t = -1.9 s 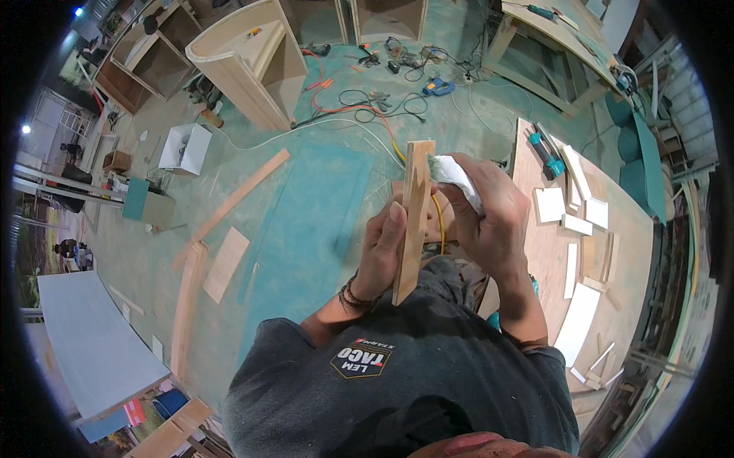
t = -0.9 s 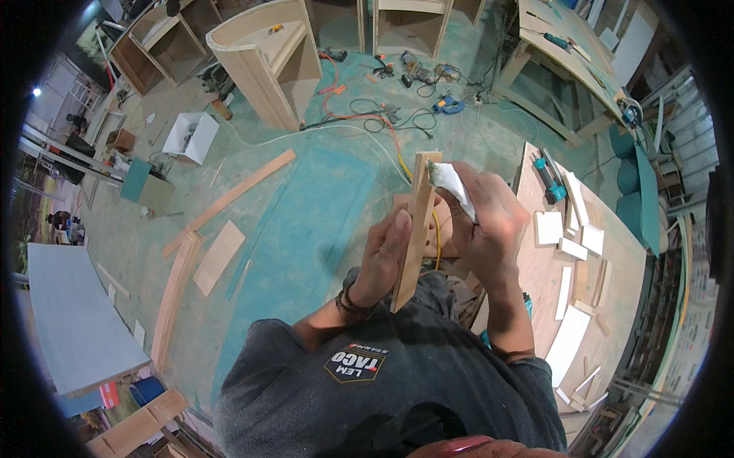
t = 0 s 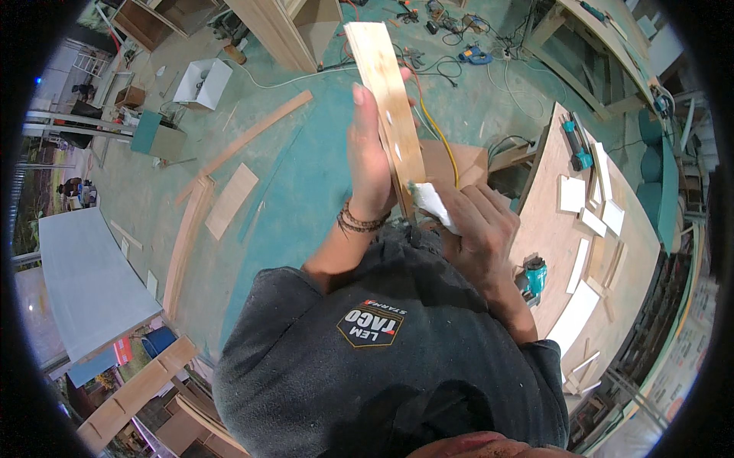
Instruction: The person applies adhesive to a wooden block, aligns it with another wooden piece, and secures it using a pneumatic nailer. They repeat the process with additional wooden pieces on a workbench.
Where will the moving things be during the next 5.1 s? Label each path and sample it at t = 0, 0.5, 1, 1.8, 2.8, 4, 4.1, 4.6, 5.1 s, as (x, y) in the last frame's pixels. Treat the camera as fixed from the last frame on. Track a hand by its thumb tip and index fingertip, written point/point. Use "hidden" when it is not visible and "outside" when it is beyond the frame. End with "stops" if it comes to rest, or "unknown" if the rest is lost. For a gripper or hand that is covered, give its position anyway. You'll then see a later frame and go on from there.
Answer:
wooden strip with white laminate face: (388, 114) (422, 147) (436, 156) (386, 98) (592, 189) (618, 237) (619, 230) (587, 211) (543, 237)
plain wooden block: hidden hidden hidden hidden (502, 422) (551, 392) (544, 334) (535, 215) (543, 269)
white glue pouch: (432, 203) (503, 160) (480, 164) (508, 233) (511, 351) stops
left hand: (348, 90)/(400, 73) (385, 127)/(432, 111) (399, 132)/(445, 118) (338, 73)/(384, 52) (609, 186)/(602, 179) (630, 236)/(622, 237) (630, 234)/(626, 234) (575, 222)/(588, 218) (530, 234)/(545, 231)
right hand: (446, 219)/(433, 181) (492, 166)/(505, 141) (489, 177)/(493, 147) (496, 233)/(513, 215) (497, 407)/(490, 414) (537, 391)/(538, 379) (540, 336)/(540, 338) (527, 247)/(544, 244) (541, 275)/(544, 270)

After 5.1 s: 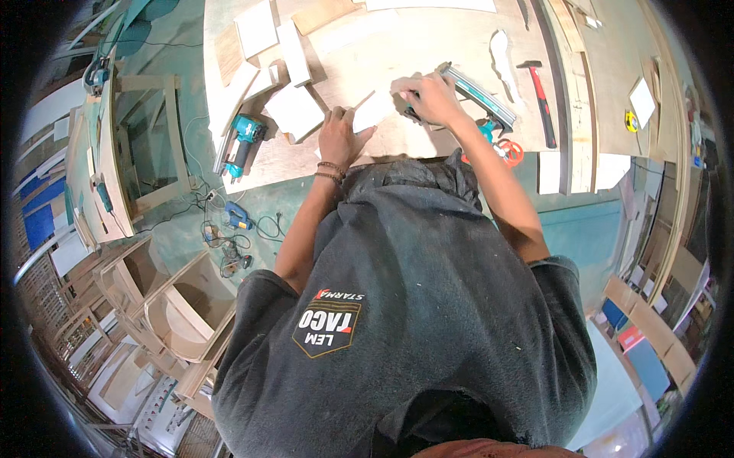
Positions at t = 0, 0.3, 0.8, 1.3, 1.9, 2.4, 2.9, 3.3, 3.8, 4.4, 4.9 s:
wooden strip with white laminate face: (365, 116) (368, 115) (368, 116) (369, 115) (374, 112) (373, 113) (356, 129) (362, 127) stops
teal pneumatic nailer with orange hose: (473, 103) (473, 103) (473, 103) (473, 103) (473, 103) (473, 103) (451, 105) (441, 99) (417, 107) (419, 108) (412, 95)
left hand: (371, 129)/(355, 111) (370, 129)/(354, 113) (371, 130)/(355, 112) (371, 131)/(356, 114) (384, 121)/(370, 100) (383, 121)/(370, 99) (386, 119)/(374, 100) stops
right hand: (406, 95)/(398, 90) (396, 103)/(391, 100) (401, 102)/(396, 105) (399, 104)/(394, 104) (394, 108)/(393, 102) (395, 94)/(393, 85) (464, 135)/(457, 91) (458, 125)/(453, 80) (429, 121)/(434, 122) (433, 121)/(437, 123) (423, 106)/(425, 107)

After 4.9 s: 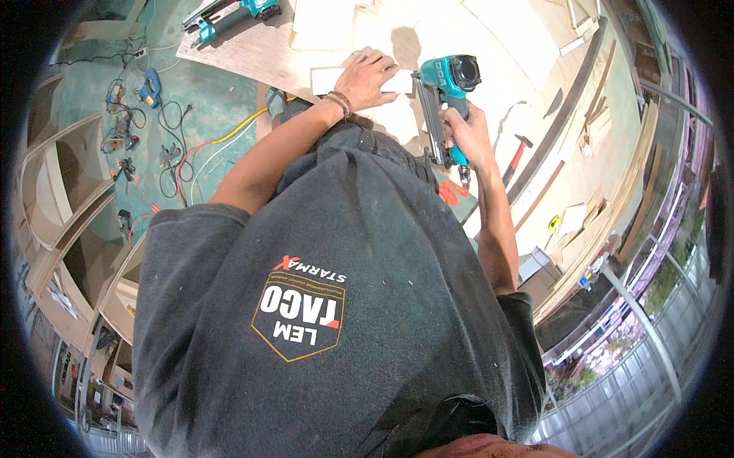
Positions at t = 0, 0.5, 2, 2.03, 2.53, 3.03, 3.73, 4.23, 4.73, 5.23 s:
wooden strip with white laminate face: (362, 81) (361, 81) (357, 83) (357, 82) (339, 83) (347, 80) (338, 77) (355, 79) (354, 78) (367, 81)
teal pneumatic nailer with orange hose: (447, 98) (443, 95) (441, 93) (441, 92) (366, 74) (376, 71) (375, 88) (412, 84) (413, 93) (430, 100)
left hand: (394, 93)/(397, 68) (384, 93)/(385, 68) (316, 91)/(316, 67) (316, 92)/(316, 67) (323, 92)/(324, 65) (342, 95)/(337, 65) (336, 92)/(332, 64) (329, 92)/(328, 66) (328, 92)/(325, 69) (344, 96)/(343, 66)
right hand: (444, 112)/(442, 113) (441, 108)/(441, 113) (441, 105)/(438, 108) (441, 105)/(438, 107) (372, 90)/(379, 92) (380, 85)/(385, 88) (383, 107)/(388, 102) (413, 99)/(415, 103) (416, 110)/(419, 112) (427, 118)/(433, 107)

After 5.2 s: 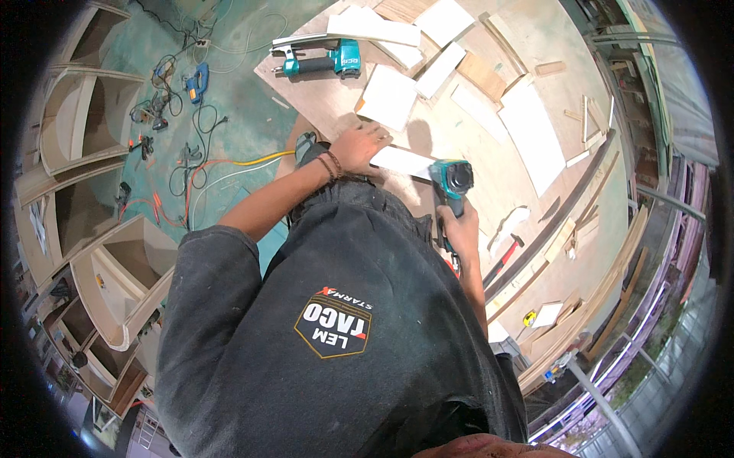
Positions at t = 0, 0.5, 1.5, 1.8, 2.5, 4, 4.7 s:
wooden strip with white laminate face: (401, 161) (390, 68) (441, 66) stops
thick wood-grain block: hidden hidden hidden hidden (589, 230) (513, 153) (515, 170)
white glue pouch: (509, 229) (509, 229) (509, 229) (509, 229) (509, 229) (555, 202) (567, 185)
teal pneumatic nailer with orange hose: (451, 192) (473, 227) (478, 221) (479, 227) stops
left hand: (379, 169)/(386, 142) (365, 81)/(375, 53) (445, 101)/(455, 86) (440, 157)/(458, 137) (443, 156)/(454, 135) (540, 119)/(539, 136) (537, 138)/(534, 156)
right hand: (445, 208)/(451, 199) (457, 243)/(482, 225) (457, 229)/(475, 213) (511, 237)/(518, 234) (578, 226)/(574, 233) (576, 201)/(552, 184) (587, 180)/(546, 176)

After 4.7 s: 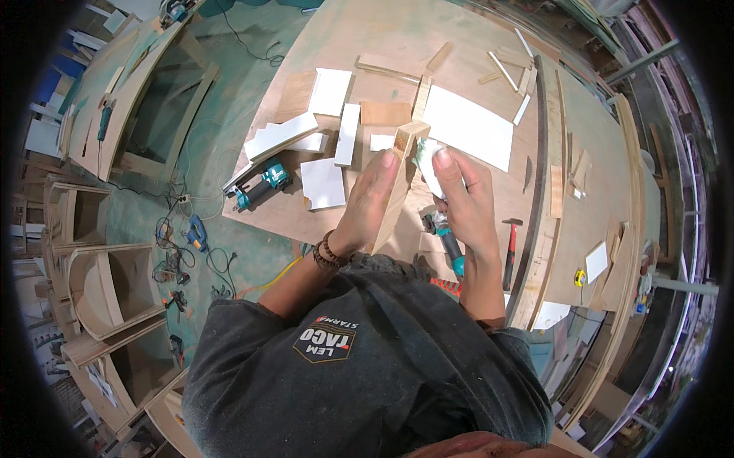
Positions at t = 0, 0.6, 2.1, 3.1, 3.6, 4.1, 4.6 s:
thick wood-grain block: (398, 187) (377, 172) (351, 170) (289, 184) (354, 204) (352, 230) (342, 242)
thin white laminated strip: (382, 142) (382, 142) (382, 142) (382, 142) (401, 144) (365, 210) (339, 231)
white glue pouch: (432, 167) (391, 211) (383, 203) (501, 224) (493, 208) stops
left hand: (387, 152)/(415, 161) (344, 135)/(390, 125) (310, 134)/(362, 123) (265, 160)/(291, 156) (347, 200)/(336, 183) (344, 245)/(330, 217) (325, 245)/(316, 210)
right hand: (440, 150)/(422, 172) (395, 197)/(391, 215) (384, 190)/(394, 211) (473, 189)/(480, 176) (414, 159)/(416, 139) (382, 229)/(383, 210) (366, 241)/(362, 219)

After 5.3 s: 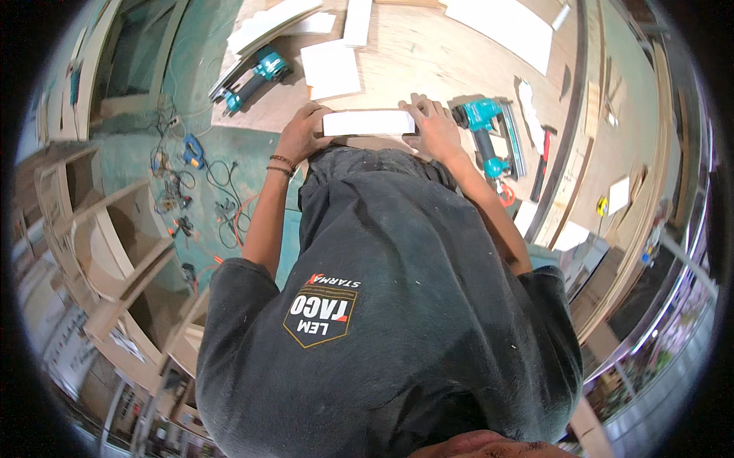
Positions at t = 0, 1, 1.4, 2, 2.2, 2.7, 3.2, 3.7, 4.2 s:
thick wood-grain block: (369, 141) (391, 140) (394, 139) hidden hidden hidden (401, 145) (399, 146) (404, 141)
thin white laminated strip: (368, 123) (430, 133) (433, 135) (410, 128) (401, 125) (367, 123) (347, 124) (340, 124) (339, 126)
teal pneumatic nailer with orange hose: (490, 135) (490, 135) (490, 135) (490, 128) (492, 127) (494, 129) (441, 143) (439, 143) (443, 128)
left hand: (331, 138)/(330, 108) (391, 132)/(398, 107) (390, 130)/(399, 106) (396, 131)/(400, 107) (399, 131)/(401, 107) (401, 132)/(403, 110) stops
right hand: (409, 141)/(404, 105) (404, 133)/(401, 124) (410, 135)/(403, 123) (472, 143)/(504, 118) (474, 146)/(502, 114) (485, 154)/(493, 142) (444, 161)/(447, 157) (443, 160)/(447, 157) (444, 143)/(450, 140)

